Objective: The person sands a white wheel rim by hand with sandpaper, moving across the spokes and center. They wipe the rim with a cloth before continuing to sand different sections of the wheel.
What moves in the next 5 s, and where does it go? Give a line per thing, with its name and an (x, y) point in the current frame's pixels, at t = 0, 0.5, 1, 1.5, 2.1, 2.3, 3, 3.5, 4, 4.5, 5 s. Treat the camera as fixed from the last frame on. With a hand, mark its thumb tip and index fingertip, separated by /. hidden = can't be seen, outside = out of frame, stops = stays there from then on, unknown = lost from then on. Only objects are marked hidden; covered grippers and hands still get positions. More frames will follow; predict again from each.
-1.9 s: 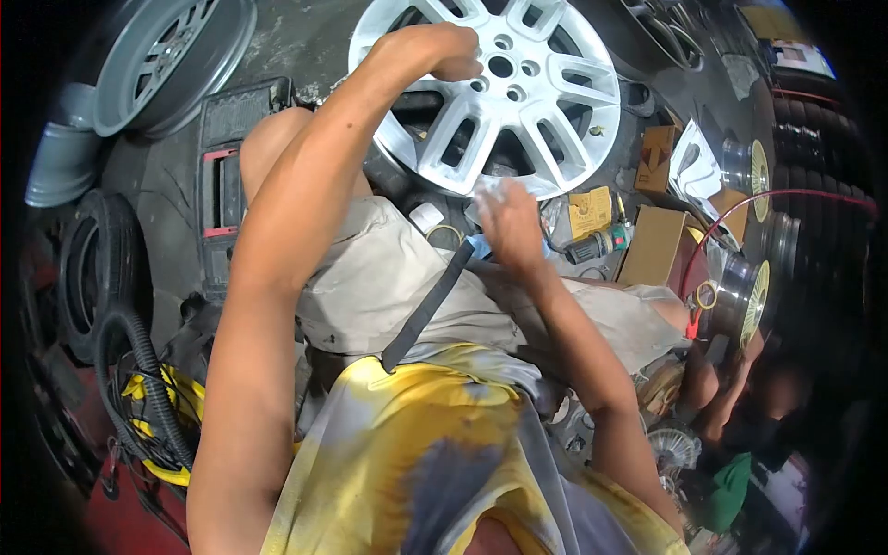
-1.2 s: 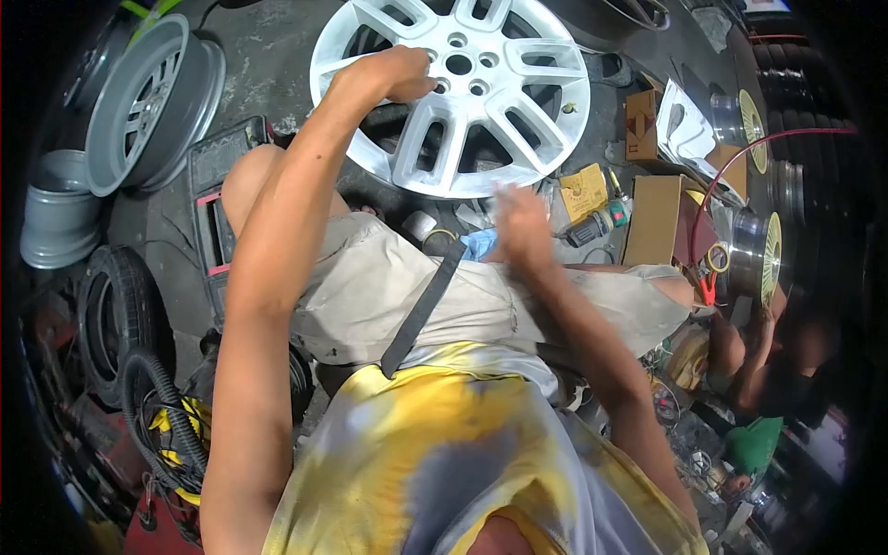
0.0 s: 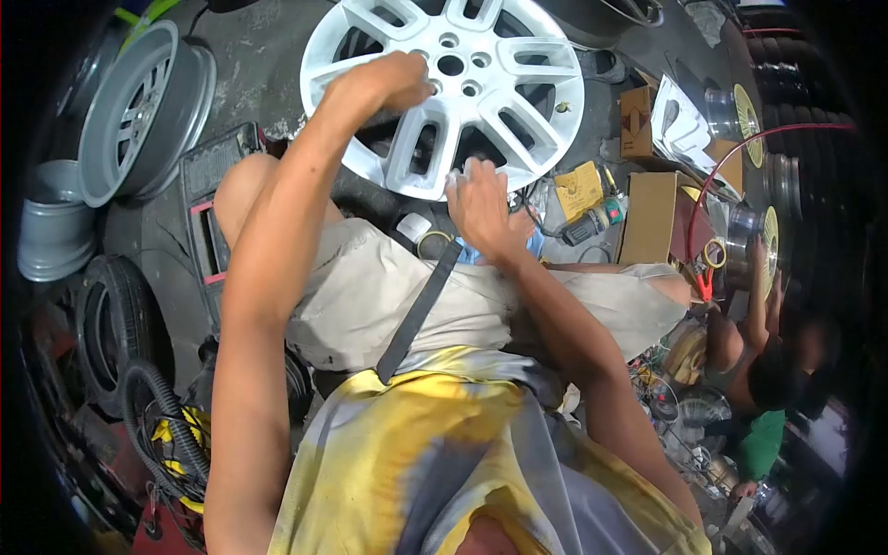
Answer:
folded whitish sandpaper: (459, 178) (507, 178) (575, 177) (589, 177) (519, 156) (491, 123) (537, 153) (538, 154) (573, 92) (554, 71) (647, 94)
small gray sandpaper piece: hidden hidden hidden hidden hidden hidden hidden hidden hidden (515, 77) (453, 187)
left hand: (428, 88)/(415, 83) (482, 228)/(474, 193) (484, 216)/(486, 169) (563, 302)/(546, 293) (509, 248)/(521, 226) (507, 237)/(515, 227) (491, 227)/(493, 224) (468, 220)/(467, 214) (575, 124)/(562, 83) (510, 115)/(525, 94) (457, 202)/(462, 181)
right hand: (451, 189)/(455, 175) (528, 180)/(522, 167) (570, 192)/(573, 182) (580, 174)/(585, 183) (511, 157)/(523, 150) (485, 133)/(501, 125) (525, 171)/(540, 158) (530, 170)/(544, 153) (572, 81)/(578, 74) (545, 92)/(547, 74) (651, 97)/(641, 93)

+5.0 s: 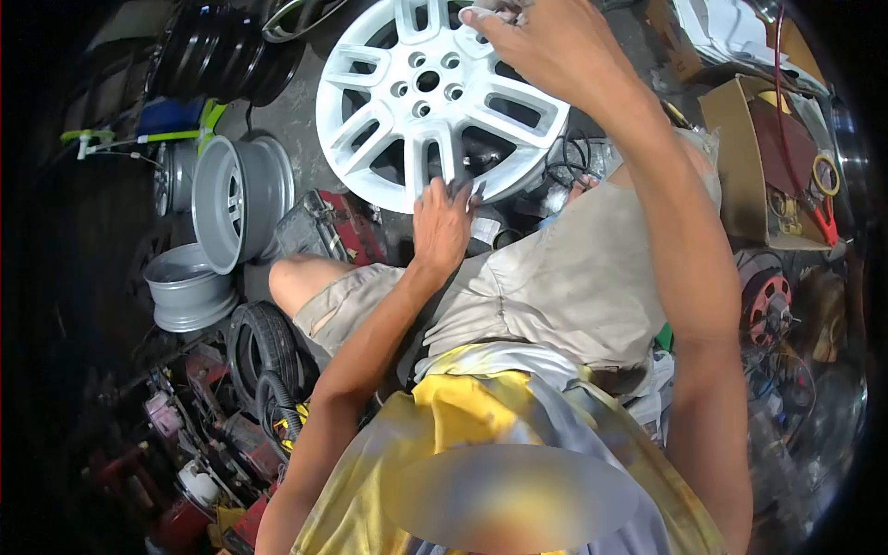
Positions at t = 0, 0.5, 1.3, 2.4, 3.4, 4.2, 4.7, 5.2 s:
white wheel rim: (434, 89) (434, 89) (440, 90) (444, 89) (446, 89) (456, 90) stops
folded whitish sandpaper: (497, 11) (523, 40) (581, 48) (576, 63) (559, 67) (583, 77) (582, 78) (575, 78)
small gray sandpaper piece: (462, 193) (464, 177) (451, 162) (456, 128) (490, 105) (466, 93) (452, 73) (495, 119)
left hand: (471, 206)/(469, 184) (470, 194)/(469, 179) (437, 180)/(461, 152) (437, 130)/(463, 121) (488, 117)/(497, 107) (462, 97)/(461, 95) (444, 84)/(458, 75) (492, 131)/(505, 112)
right hand: (489, 14)/(504, 12) (510, 45)/(524, 35) (566, 53)/(581, 47) (578, 90)/(587, 77) (560, 95)/(572, 84) (583, 102)/(592, 93) stops

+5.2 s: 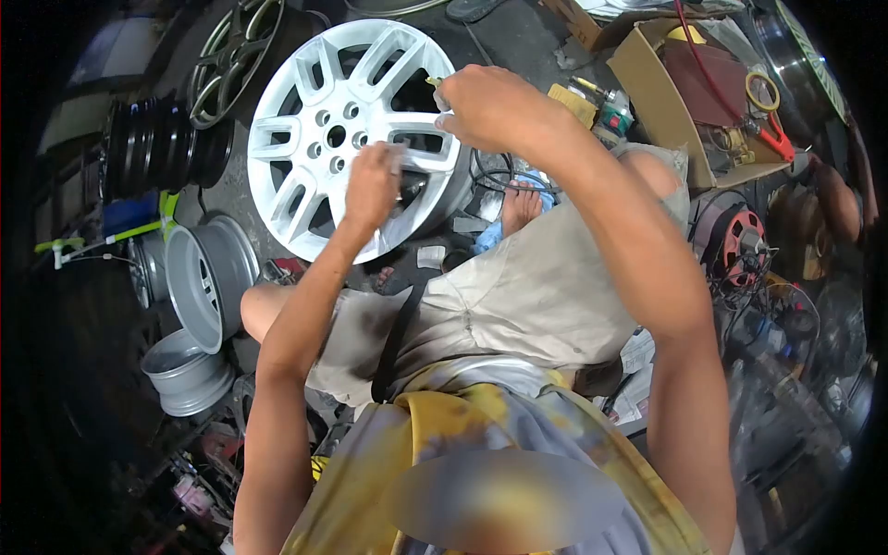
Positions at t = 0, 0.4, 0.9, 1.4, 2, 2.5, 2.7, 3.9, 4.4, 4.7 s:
white wheel rim: (351, 139) (349, 143) (348, 144) (339, 147) (311, 156) (348, 139) stops
folded whitish sandpaper: (441, 99) (441, 103) (442, 102) (452, 104) (409, 144) (505, 168) (466, 168) (449, 140) (457, 154) (457, 145)
small gray sandpaper piece: (397, 157) (410, 144) (415, 165) (413, 171) (403, 179) hidden hidden hidden hidden hidden
left hand: (396, 169)/(403, 147) (407, 162)/(411, 152) (409, 174)/(415, 156) (412, 188)/(411, 160) (376, 150)/(418, 148) (302, 167)/(293, 178) (310, 158)/(297, 171) (300, 146)/(301, 177) stops
right hand: (448, 122)/(459, 108) (446, 128)/(455, 113) (450, 128)/(458, 111) (453, 132)/(463, 116) (411, 162)/(433, 142) (490, 178)/(498, 165) (459, 177)/(464, 161) (462, 148)/(446, 132) (463, 173)/(452, 149) (456, 148)/(454, 133)

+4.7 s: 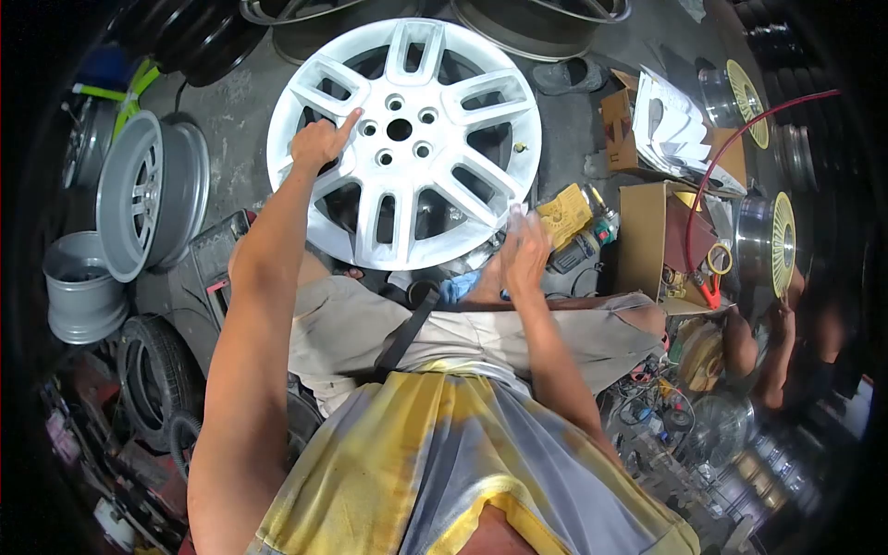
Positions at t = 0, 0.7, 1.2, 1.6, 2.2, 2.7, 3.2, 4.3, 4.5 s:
folded whitish sandpaper: (518, 214) (515, 218) (471, 206) (438, 179) (432, 181) (444, 144) (434, 183) (455, 152) (491, 171)
left hand: (360, 112)/(327, 139) (362, 115)/(328, 142) (362, 113)/(331, 143) (361, 114)/(332, 145) (359, 113)/(333, 144) (359, 113)/(335, 145) (359, 113)/(336, 142) (352, 128)/(334, 138) (330, 153)/(316, 143)
right hand: (517, 216)/(519, 202) (509, 240)/(508, 217) (481, 225)/(468, 202) (453, 198)/(440, 179) (441, 186)/(433, 171) (441, 162)/(444, 157) (438, 197)/(434, 176) (463, 166)/(457, 150) (503, 186)/(486, 167)

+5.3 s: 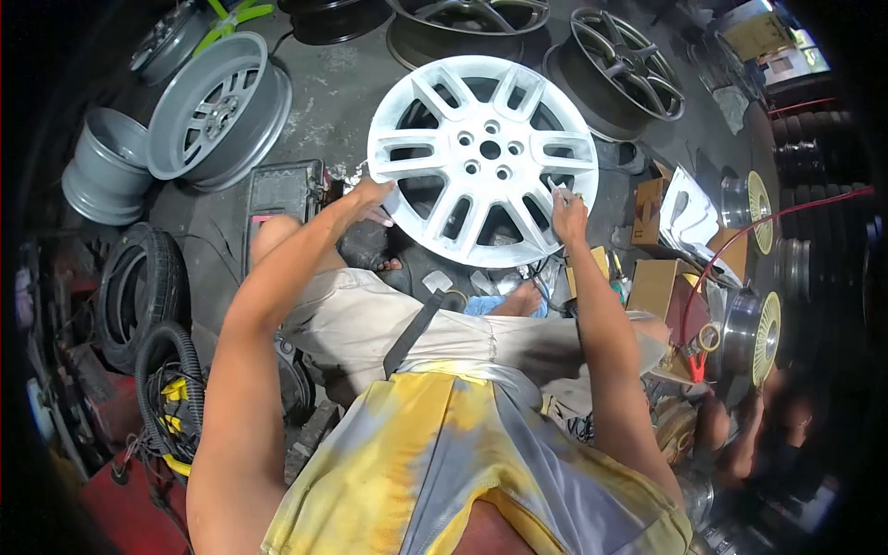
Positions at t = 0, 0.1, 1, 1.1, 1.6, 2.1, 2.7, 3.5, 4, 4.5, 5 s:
folded whitish sandpaper: (561, 193) (562, 194) (494, 247) (483, 230) (476, 235) (483, 240) (476, 235) (463, 235) (453, 238) (455, 236) (475, 242)
left hand: (396, 180)/(390, 185) (394, 181)/(387, 183) (451, 180)/(430, 137) (452, 179)/(430, 136) (454, 180)/(430, 138) (453, 178)/(432, 140) (452, 179)/(436, 144) (453, 182)/(428, 136) stops
right hand: (555, 191)/(555, 195) (555, 191)/(557, 193) (491, 252)/(491, 247) (484, 238)/(486, 236) (474, 240)/(483, 241) (483, 246)/(488, 246) (473, 241)/(480, 242) (464, 252)/(462, 230) (461, 256)/(453, 233) (453, 243)/(453, 247) (470, 258)/(468, 243)

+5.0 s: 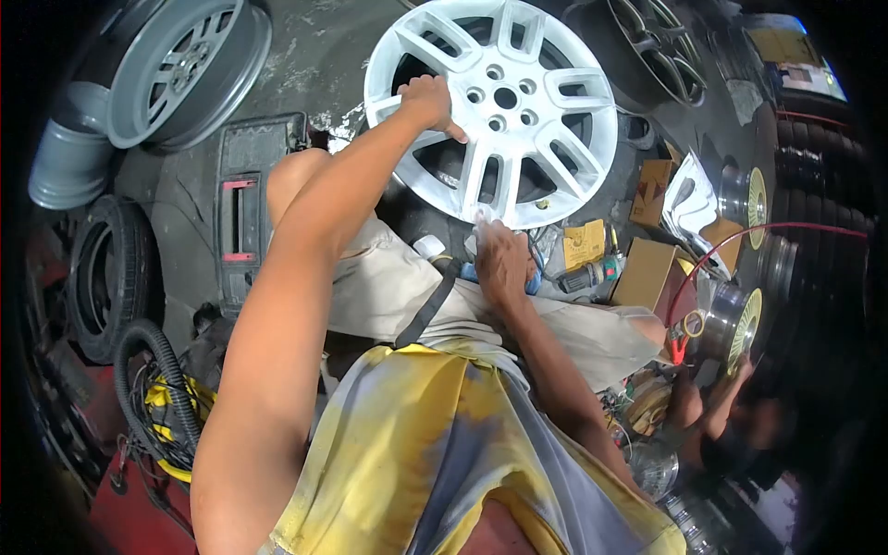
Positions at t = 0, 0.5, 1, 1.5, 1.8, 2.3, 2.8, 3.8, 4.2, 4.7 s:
folded whitish sandpaper: (483, 218) (484, 192) (518, 148) (503, 217) (495, 160) (510, 170) (509, 185) (524, 229) (523, 246) (542, 241)
left hand: (461, 142)/(433, 89) (462, 144)/(434, 88) (461, 143)/(435, 88) (462, 143)/(434, 90) (462, 143)/(435, 90) (463, 143)/(435, 91) (461, 143)/(433, 90) (463, 142)/(434, 87) (504, 144)/(508, 107) (483, 269)/(502, 220)
right hand: (477, 236)/(474, 218) (477, 202)/(479, 188) (509, 148)/(511, 154) (510, 230)/(507, 224) (506, 167)/(506, 170) (513, 174)/(513, 168) (516, 202)/(506, 180) (511, 240)/(515, 237) (528, 247)/(525, 247) (551, 239)/(544, 236)

